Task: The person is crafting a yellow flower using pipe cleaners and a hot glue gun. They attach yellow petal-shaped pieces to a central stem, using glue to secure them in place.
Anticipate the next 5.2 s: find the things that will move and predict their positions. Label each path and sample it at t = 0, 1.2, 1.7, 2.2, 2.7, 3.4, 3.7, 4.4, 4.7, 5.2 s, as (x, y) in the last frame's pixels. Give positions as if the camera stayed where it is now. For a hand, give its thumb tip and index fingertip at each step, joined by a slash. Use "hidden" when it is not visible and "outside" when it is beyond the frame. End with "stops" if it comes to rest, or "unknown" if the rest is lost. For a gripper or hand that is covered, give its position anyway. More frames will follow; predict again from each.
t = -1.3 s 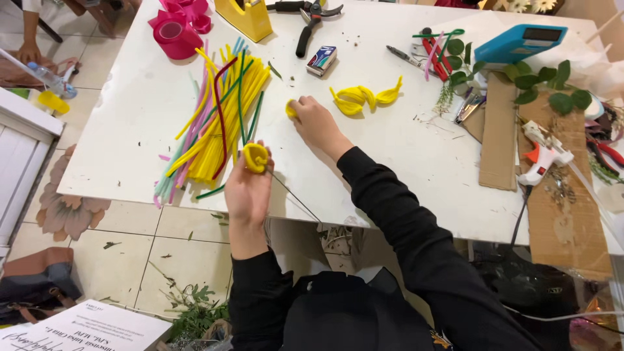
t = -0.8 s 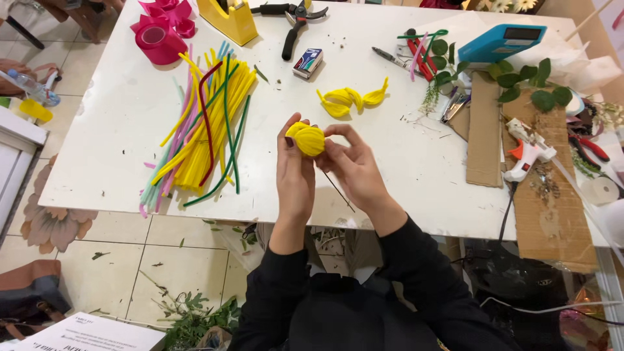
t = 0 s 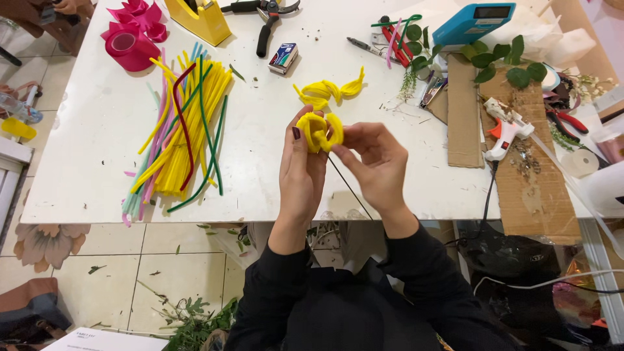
yellow pipe-cleaner flower on green wire stem: (313, 134) (325, 136) (329, 138) (330, 137) (333, 138) (337, 148) (335, 147) (342, 152) (350, 153) (355, 152)
yellow pipe-cleaner petal: (333, 131) (334, 141) (340, 141) (351, 140) (344, 140) (340, 146) (339, 145) (347, 154) (360, 153) (365, 154)
left hand: (296, 131)/(310, 106) (314, 140)/(330, 111) (314, 140)/(334, 112) (315, 137)/(331, 111) (323, 139)/(339, 113) (341, 156)/(343, 116) (337, 154)/(345, 116) (329, 147)/(354, 126) (341, 157)/(362, 128) (360, 162)/(356, 124)
right hand: (334, 147)/(344, 129) (332, 160)/(345, 148) (336, 156)/(348, 144) (347, 154)/(363, 139) (347, 156)/(354, 142) (353, 153)/(359, 142) (351, 147)/(356, 139) (339, 167)/(342, 143) (357, 171)/(363, 142) (358, 168)/(363, 145)

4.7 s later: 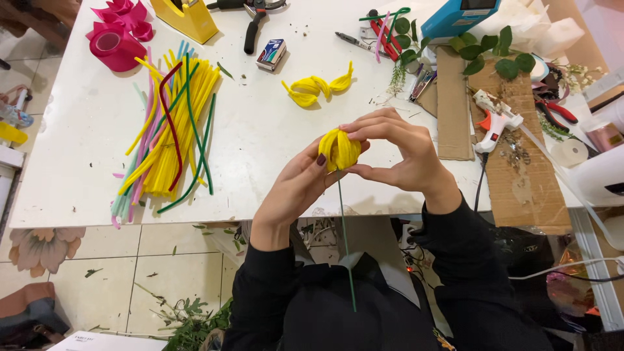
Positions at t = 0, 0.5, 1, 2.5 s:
yellow pipe-cleaner flower on green wire stem: (336, 150) (342, 149) (340, 147) (352, 146)
left hand: (327, 154)/(348, 125) (347, 159)/(343, 121) (346, 159)/(337, 119) (363, 166)/(347, 122)
right hand: (344, 168)/(348, 139) (345, 165)/(349, 141) (354, 163)/(361, 146) (363, 148)/(361, 144)

